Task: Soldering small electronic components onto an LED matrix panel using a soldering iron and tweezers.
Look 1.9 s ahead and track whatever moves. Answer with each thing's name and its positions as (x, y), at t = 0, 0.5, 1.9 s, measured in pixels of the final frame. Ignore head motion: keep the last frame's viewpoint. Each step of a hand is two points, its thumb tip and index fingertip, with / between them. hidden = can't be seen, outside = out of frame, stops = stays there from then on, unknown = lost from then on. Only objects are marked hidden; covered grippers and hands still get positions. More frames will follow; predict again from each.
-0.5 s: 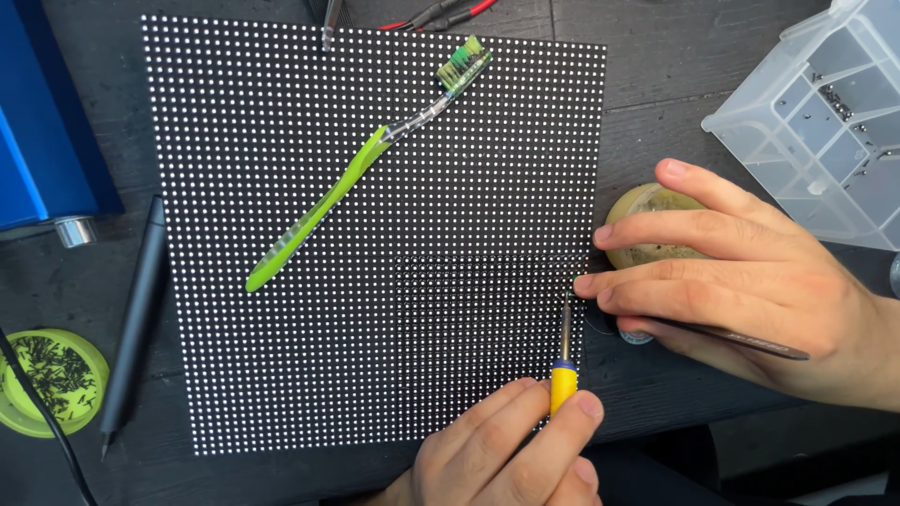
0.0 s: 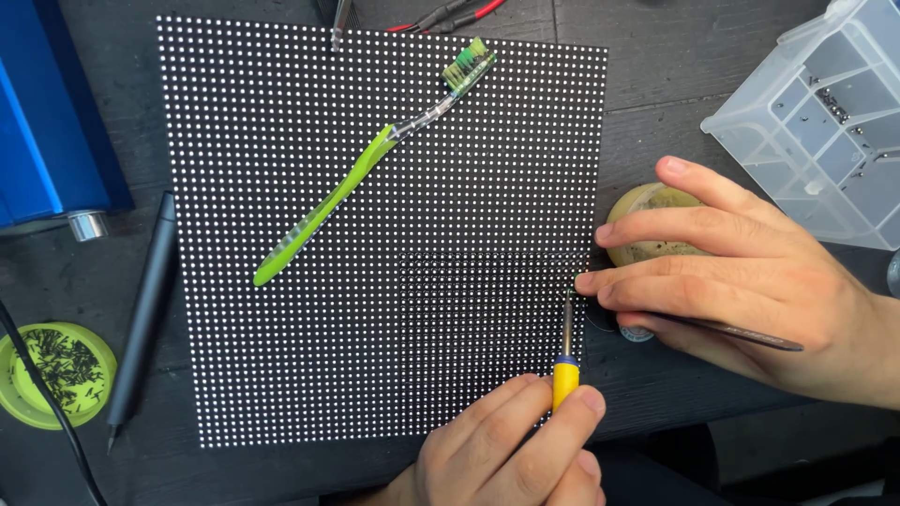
left hand: (585, 458)/(576, 451) (582, 469)/(576, 454) (595, 494)/(575, 463)

